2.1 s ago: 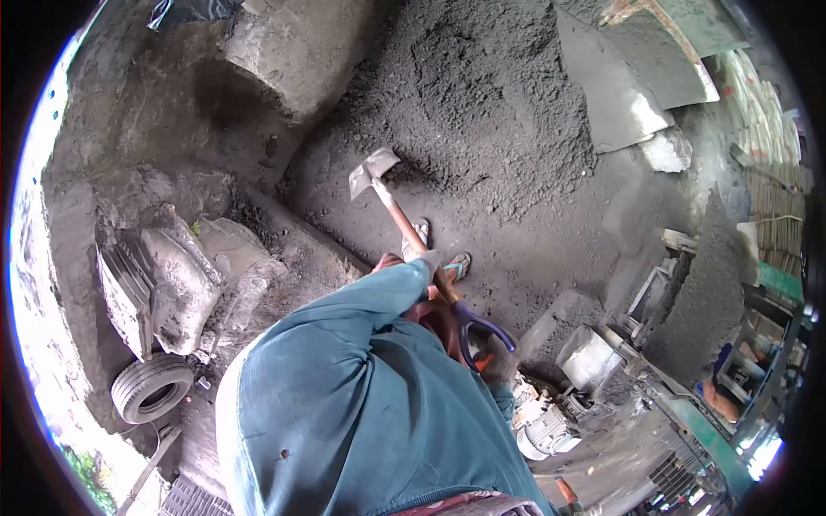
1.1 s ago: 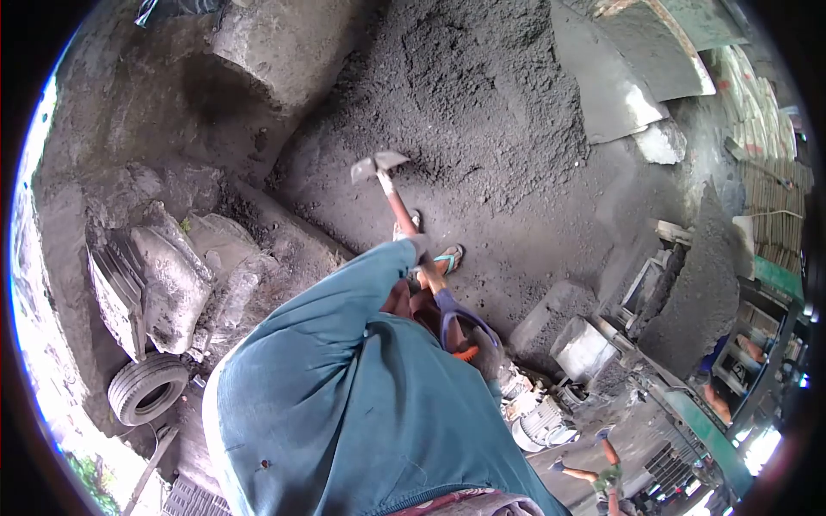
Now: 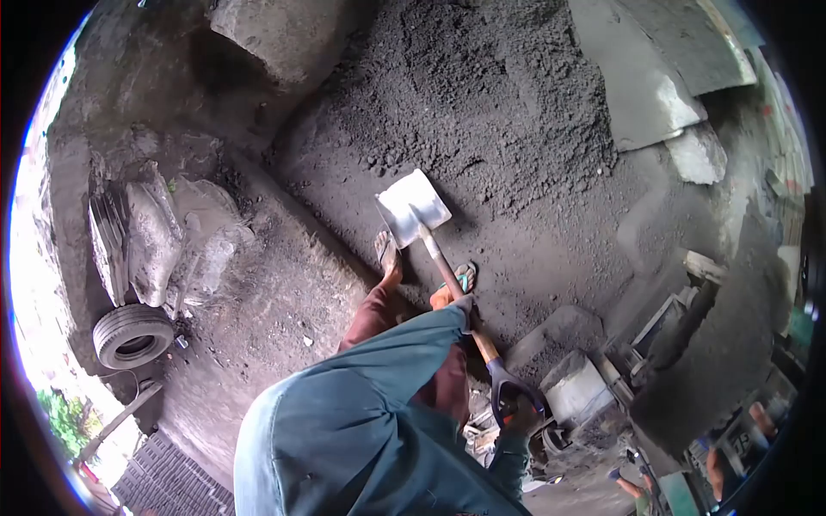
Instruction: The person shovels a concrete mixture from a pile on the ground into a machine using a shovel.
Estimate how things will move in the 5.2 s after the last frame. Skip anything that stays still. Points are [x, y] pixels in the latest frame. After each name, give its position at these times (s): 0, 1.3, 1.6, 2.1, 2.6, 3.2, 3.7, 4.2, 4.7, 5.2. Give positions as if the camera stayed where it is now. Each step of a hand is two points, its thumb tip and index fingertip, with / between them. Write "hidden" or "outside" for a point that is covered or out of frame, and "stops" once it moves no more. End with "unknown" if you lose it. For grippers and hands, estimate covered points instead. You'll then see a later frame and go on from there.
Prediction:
shovel with wooden shaft and purple D-grip: [458, 294] [386, 284] [114, 225] [272, 254] [446, 278] [573, 323] [658, 299] [622, 320] [493, 352] [476, 296]
left hand: [468, 289]/[468, 296] [373, 227]/[371, 232] [101, 195]/[110, 197] [252, 195]/[253, 209] [441, 181]/[434, 190] [578, 312]/[573, 312] [649, 302]/[642, 303] [597, 328]/[587, 328] [519, 301]/[514, 298] [469, 294]/[464, 291]
right hand: [519, 391]/[518, 389] [465, 298]/[462, 319] [257, 262]/[266, 284] [461, 345]/[499, 313] [517, 437]/[527, 429] [483, 439]/[487, 439] [623, 325]/[630, 330] [550, 367]/[560, 372] [389, 479]/[396, 480] [359, 327]/[356, 327]

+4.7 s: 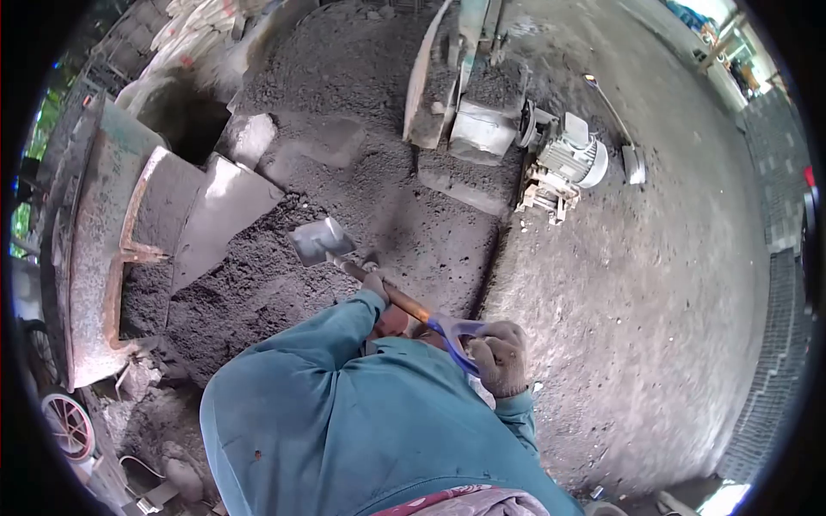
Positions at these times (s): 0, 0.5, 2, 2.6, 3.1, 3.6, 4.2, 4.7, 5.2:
shovel with wooden shaft and purple D-grip: [391, 293] [391, 298] [385, 269] [406, 371] [384, 291] [355, 336] [408, 286] [333, 184] [349, 210]
left hand: [383, 266]/[382, 270] [404, 296]/[403, 301] [378, 278]/[381, 293] [418, 372]/[417, 377] [406, 303]/[403, 311] [367, 318]/[369, 323] [433, 297]/[433, 302] [351, 187]/[354, 190] [373, 216]/[375, 223]
right hand: [479, 348]/[482, 340] [424, 379]/[424, 381] [383, 350]/[386, 348] [455, 461]/[455, 462] [457, 388]/[456, 390] [468, 402]/[469, 402] [467, 354]/[469, 357] [369, 192]/[371, 197] [413, 249]/[416, 247]

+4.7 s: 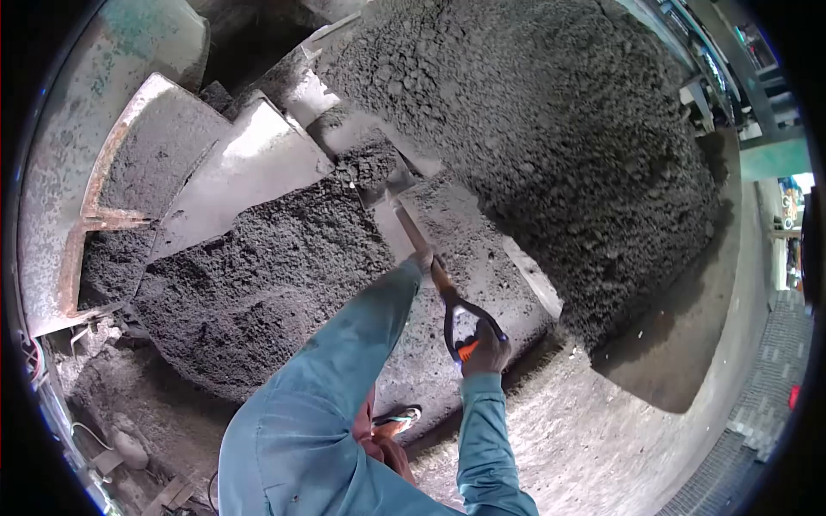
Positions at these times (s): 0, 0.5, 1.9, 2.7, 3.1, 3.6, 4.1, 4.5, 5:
shovel with wooden shaft and purple D-grip: [421, 248] [424, 288] [351, 465] [389, 472] outside outside [542, 466] outside outside
left hand: [437, 246]/[439, 255] [448, 306]/[446, 314] [323, 438]/[330, 447] outside outside/[457, 506] [470, 496]/[473, 497] [612, 368]/[585, 408] [722, 229]/[687, 303] outside
right hand: [478, 324]/[476, 329] [483, 393]/[486, 392] outside/[497, 514] outside outside outside outside outside outside

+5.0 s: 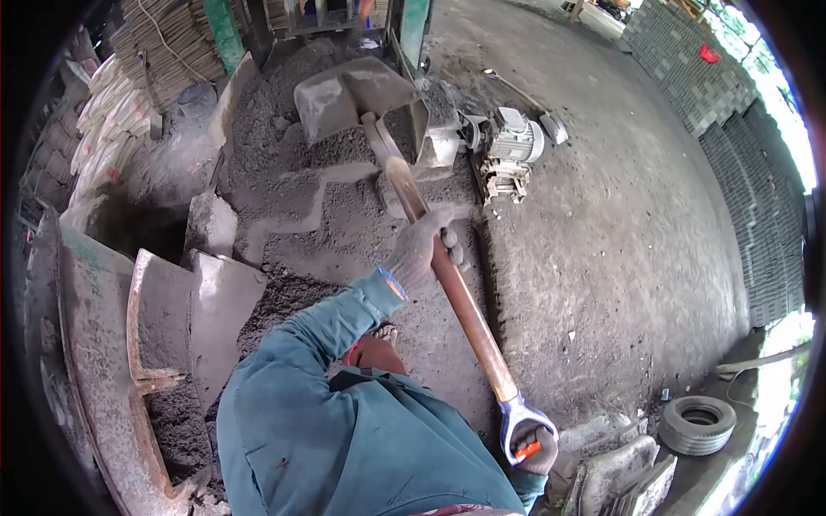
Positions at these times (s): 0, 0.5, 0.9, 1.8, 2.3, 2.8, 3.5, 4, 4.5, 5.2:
shovel with wooden shaft and purple D-grip: [436, 253] [436, 285] [398, 219] [437, 282] [467, 225] [349, 89] [380, 204] [405, 386] [392, 378] [388, 337]
left hand: [448, 211]/[444, 226] [441, 236]/[437, 245] [396, 163]/[394, 171] [433, 233]/[429, 244] [392, 147]/[414, 165] [293, 118]/[329, 117] [346, 159]/[357, 170] [358, 381]/[365, 384] [362, 370]/[371, 372] [374, 331]/[379, 333]
right hand: [545, 431]/[535, 440] [523, 438]/[514, 446] [445, 351]/[446, 356] [558, 446]/[546, 451] [670, 384]/[670, 372] unknown

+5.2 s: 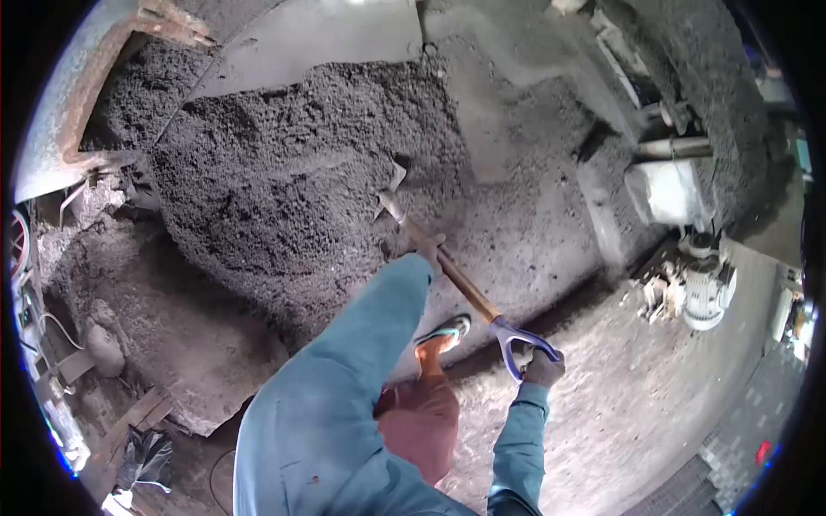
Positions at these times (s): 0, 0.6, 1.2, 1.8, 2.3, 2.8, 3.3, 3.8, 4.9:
shovel with wooden shaft and purple D-grip: [445, 262] [379, 338] [737, 444] [530, 388] [497, 412] [449, 326] [438, 402] hidden [491, 340]
left hand: [441, 235]/[442, 243] [395, 325]/[395, 337] [785, 373]/[773, 372] [573, 377]/[557, 388] [511, 404]/[506, 412] [451, 311]/[451, 316] [453, 388]/[450, 394] unknown
right hand: [538, 349]/[541, 349] [450, 450]/[452, 444] outside [519, 459]/[519, 459] [522, 508]/[521, 508] [498, 422]/[501, 421] [474, 487]/[474, 487] outside [549, 444]/[547, 446]

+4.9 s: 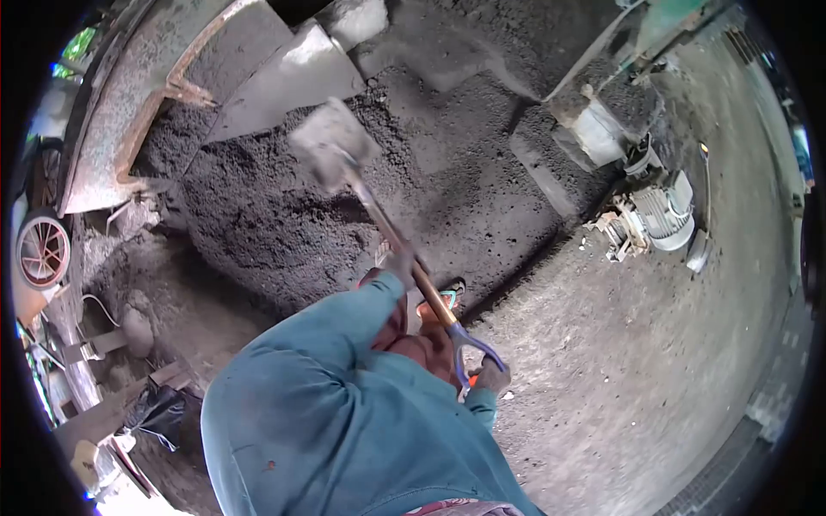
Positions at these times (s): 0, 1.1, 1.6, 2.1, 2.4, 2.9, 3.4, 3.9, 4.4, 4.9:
shovel with wooden shaft and purple D-grip: [403, 253] [411, 266] [427, 186] [352, 287] [402, 309] [427, 309] [427, 332] [406, 292] [378, 256] [546, 134]
left hand: [413, 247]/[415, 255] [434, 272]/[434, 278] [456, 198]/[451, 208] [369, 274]/[377, 280] [415, 301]/[420, 308] [446, 308]/[444, 312] [430, 290]/[431, 296] [418, 265]/[417, 271] [386, 237]/[381, 237] [599, 43]/[582, 57]
right hand: [490, 357]/[491, 361] [482, 372]/[486, 371] [490, 325]/[489, 323] [494, 342]/[492, 341] [498, 376]/[502, 382] [494, 370]/[498, 371] [513, 406]/[517, 404] [505, 399]/[507, 399] [446, 407]/[445, 405] [436, 420]/[439, 426]

